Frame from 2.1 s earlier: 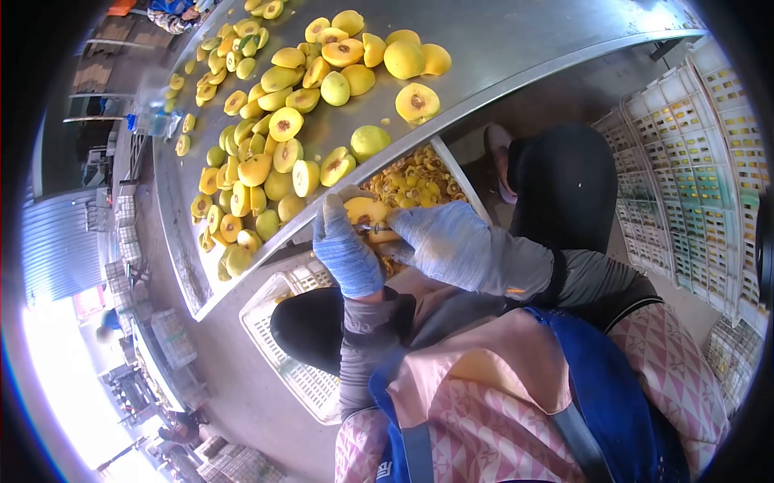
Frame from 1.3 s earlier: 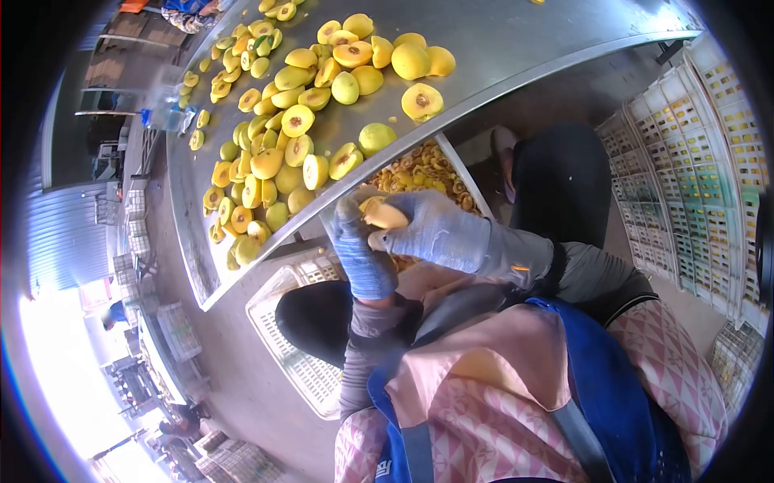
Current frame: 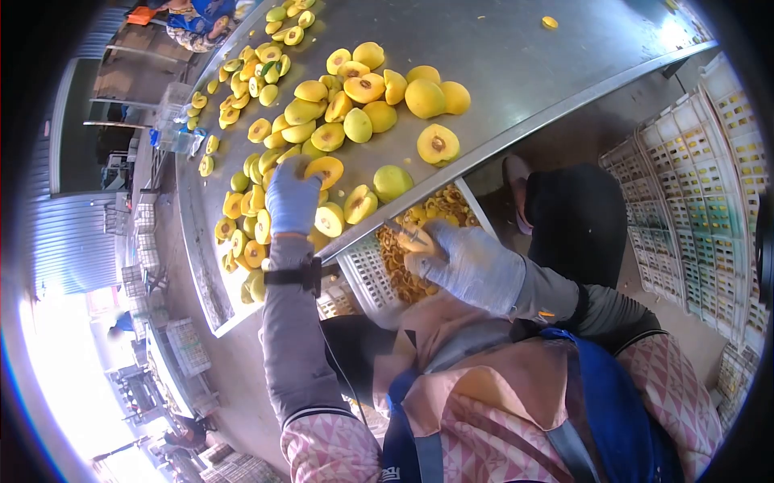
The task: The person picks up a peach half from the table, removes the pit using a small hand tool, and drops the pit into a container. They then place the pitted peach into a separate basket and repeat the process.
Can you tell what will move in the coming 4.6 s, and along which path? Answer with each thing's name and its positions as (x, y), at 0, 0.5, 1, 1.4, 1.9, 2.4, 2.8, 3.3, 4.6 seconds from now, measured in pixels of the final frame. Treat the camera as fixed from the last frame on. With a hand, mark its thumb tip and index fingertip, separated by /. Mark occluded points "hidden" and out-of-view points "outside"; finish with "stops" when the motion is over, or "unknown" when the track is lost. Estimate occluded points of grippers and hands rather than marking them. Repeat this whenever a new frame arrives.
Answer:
small metal pitting tool with wooden handle: (411, 237) (423, 223) (401, 258) (405, 266) (408, 267) (411, 280) (419, 282) (410, 273) (419, 281)
yellow peach half: (323, 173) (390, 240) (377, 255) (384, 257) (388, 258) (395, 267) (395, 254) (390, 255) (357, 286)
left hand: (319, 176)/(307, 160) (344, 243)/(376, 207) (324, 250)/(368, 220) (332, 245)/(371, 224) (335, 250)/(378, 217) (358, 242)/(400, 238) (375, 264)/(387, 228) (370, 252)/(372, 232) (330, 287)/(337, 261)
right hand: (413, 265)/(424, 236) (405, 255)/(398, 252) (409, 289)/(412, 264) (410, 291)/(420, 266) (408, 296)/(417, 275) (412, 311)/(411, 288) (421, 272)/(429, 301) (415, 290)/(421, 270) (420, 298)/(432, 274)

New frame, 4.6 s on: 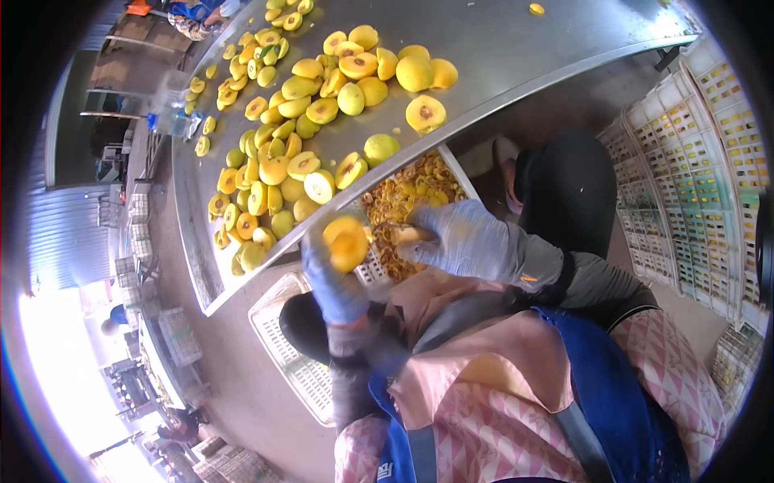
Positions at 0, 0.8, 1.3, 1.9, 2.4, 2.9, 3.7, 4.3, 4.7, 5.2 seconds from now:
small metal pitting tool with wooden handle: (405, 234) (417, 233) (428, 195) (429, 159) (415, 177) (417, 175) (394, 205) (395, 221) (397, 230) (399, 227)
orange-yellow peach half: (358, 65) (358, 65) (349, 47) (352, 104) (389, 205) (386, 199) (371, 202) (377, 206) (383, 208) (384, 206)
left hand: (318, 238)/(327, 217) (380, 245)/(383, 221) (366, 56)/(359, 38) (345, 112)/(337, 84) (347, 189)/(378, 171) (350, 201)/(368, 174) (328, 204)/(344, 180) (338, 204)/(358, 182) (345, 201)/(366, 184) (361, 196)/(365, 183)
right hand: (407, 249)/(419, 229) (433, 239)/(428, 216) (427, 211)/(436, 190) (425, 187)/(436, 161) (399, 205)/(398, 189) (399, 200)/(394, 180) (393, 236)/(407, 215) (397, 244)/(411, 225) (401, 254)/(407, 240) (403, 237)/(411, 226)

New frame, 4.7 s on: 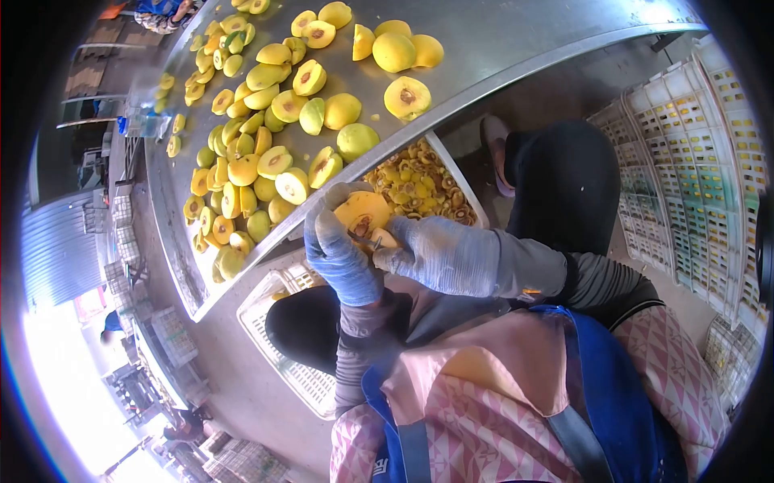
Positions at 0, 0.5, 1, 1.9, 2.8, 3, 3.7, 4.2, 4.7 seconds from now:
small metal pitting tool with wooden handle: (379, 239) (382, 235) (388, 235) (400, 234) (423, 143) (404, 168) (378, 219) (383, 229) (381, 229)
yellow peach half: (362, 42) (362, 42) (362, 42) (362, 42) (362, 120) (372, 181) (353, 220) (361, 225) (362, 219)
left hand: (315, 218)/(341, 189) (335, 205)/(340, 187) (311, 211)/(337, 191) (267, 128)/(260, 113) (352, 112)/(352, 101) (309, 172)/(349, 155) (289, 216)/(341, 177) (298, 197)/(356, 179) (309, 202)/(353, 184)
right hand: (385, 268)/(391, 249) (386, 248)/(395, 232) (388, 231)/(384, 246) (402, 238)/(414, 225) (416, 168)/(419, 146) (397, 193)/(402, 169) (381, 250)/(390, 216) (385, 254)/(397, 223) (384, 256)/(398, 235)

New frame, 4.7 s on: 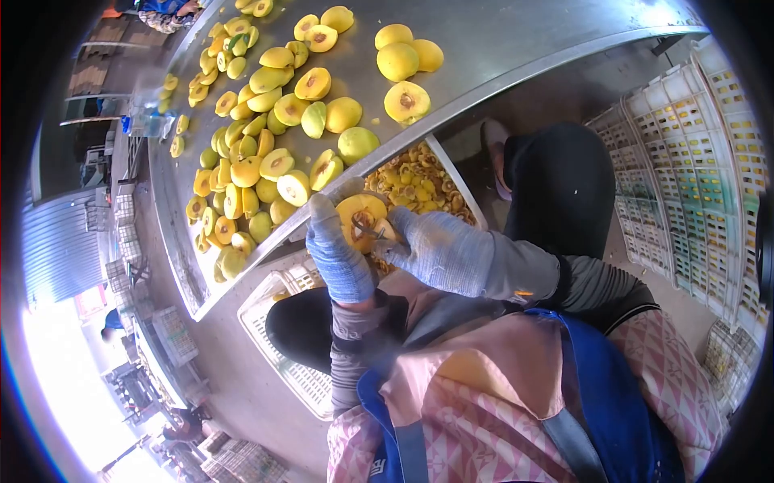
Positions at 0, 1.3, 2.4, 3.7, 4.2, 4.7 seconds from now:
small metal pitting tool with wooden handle: (380, 231) (382, 237) (389, 248) (413, 186) (382, 208) (378, 196)
yellow peach half: (360, 221) (367, 216) (258, 349) hidden hidden hidden
large yellow peach half: (398, 62) (398, 62) (398, 62) (344, 83) (334, 199) (365, 213)
left hand: (309, 204)/(352, 186) (331, 209)/(346, 190) (250, 337)/(242, 331) (357, 99)/(371, 66) (273, 201)/(325, 159) (315, 212)/(355, 176)
right hand: (382, 257)/(396, 237) (387, 244)/(386, 279) (396, 260)/(408, 240) (419, 206)/(421, 182) (384, 236)/(398, 213) (376, 226)/(389, 183)

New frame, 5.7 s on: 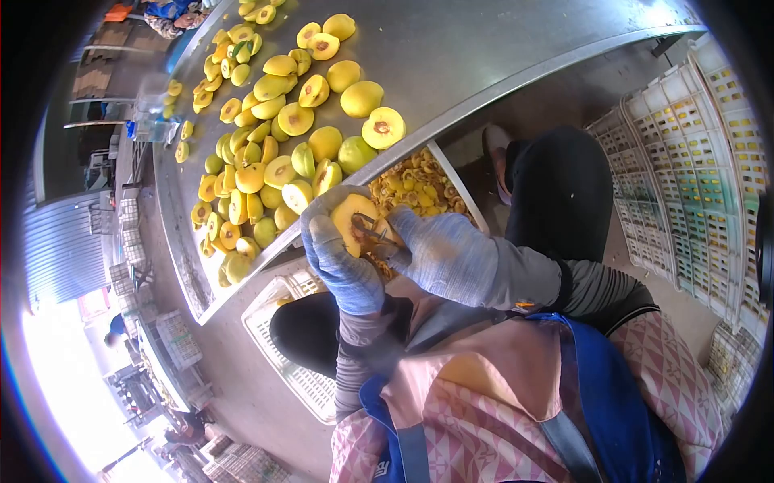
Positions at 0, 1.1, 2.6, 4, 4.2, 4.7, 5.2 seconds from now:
small metal pitting tool with wooden handle: (379, 231) (383, 250) (379, 242) (388, 210) (379, 210) (385, 219) (384, 230)
large yellow peach half: (356, 222) (364, 230) (259, 347) hidden hidden hidden hidden
large yellow peach half: (362, 98) (362, 98) (362, 98) (327, 171) (353, 208) (365, 208) (373, 216)
left hand: (313, 222)/(338, 193) (321, 212)/(356, 202) (238, 329)/(250, 323) (284, 156)/(332, 136) (309, 197)/(348, 165) (313, 194)/(352, 168) (328, 189)/(374, 184)
right hand: (385, 268)/(389, 230) (386, 275)/(389, 241) (410, 273)/(392, 253) (392, 236)/(405, 210) (381, 236)/(397, 213) (387, 245)/(399, 218) (386, 249)/(391, 252)

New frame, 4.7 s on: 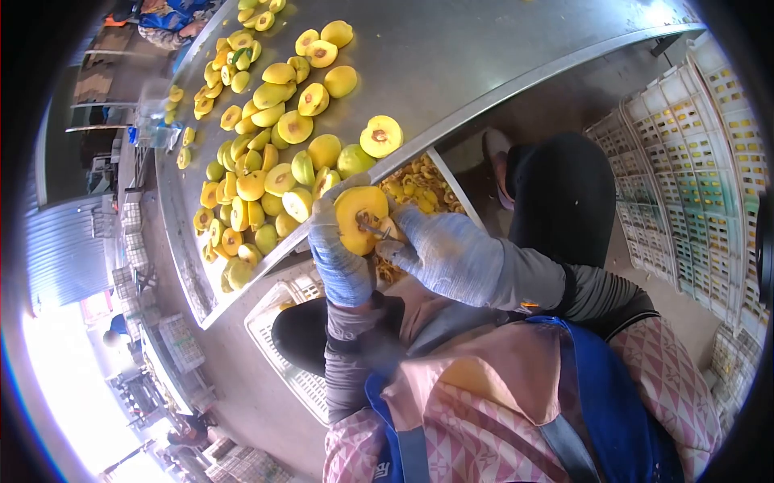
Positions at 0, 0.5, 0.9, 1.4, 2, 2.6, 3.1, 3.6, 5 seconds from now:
small metal pitting tool with wooden handle: (382, 228) (381, 239) (384, 229) (394, 251) (402, 263) (386, 259) (376, 238) (362, 233) (369, 246)
large yellow peach half: (362, 219) (370, 226) (365, 217) (320, 298) hidden hidden hidden hidden hidden
small orange-yellow peach half: (250, 185) (250, 185) (250, 185) (250, 185) (250, 185) (253, 189) (286, 219) (355, 278) (356, 270)
small yellow peach half: (279, 179) (279, 179) (279, 179) (279, 179) (279, 179) (279, 179) (261, 186) (344, 240) (350, 239)
left hand: (310, 205)/(350, 178) (325, 200)/(372, 193) (354, 207)/(358, 194) (292, 287)/(321, 263) (231, 287)/(228, 289) (259, 202)/(241, 183) (268, 196)/(251, 177) (316, 241)/(336, 207) (313, 242)/(341, 217)
right hand: (385, 254)/(396, 226) (383, 258)/(389, 260) (392, 248)/(398, 234) (401, 270)/(412, 251) (406, 275)/(415, 256) (395, 275)/(402, 252) (382, 260)/(394, 230) (355, 259)/(356, 219) (373, 275)/(386, 249)

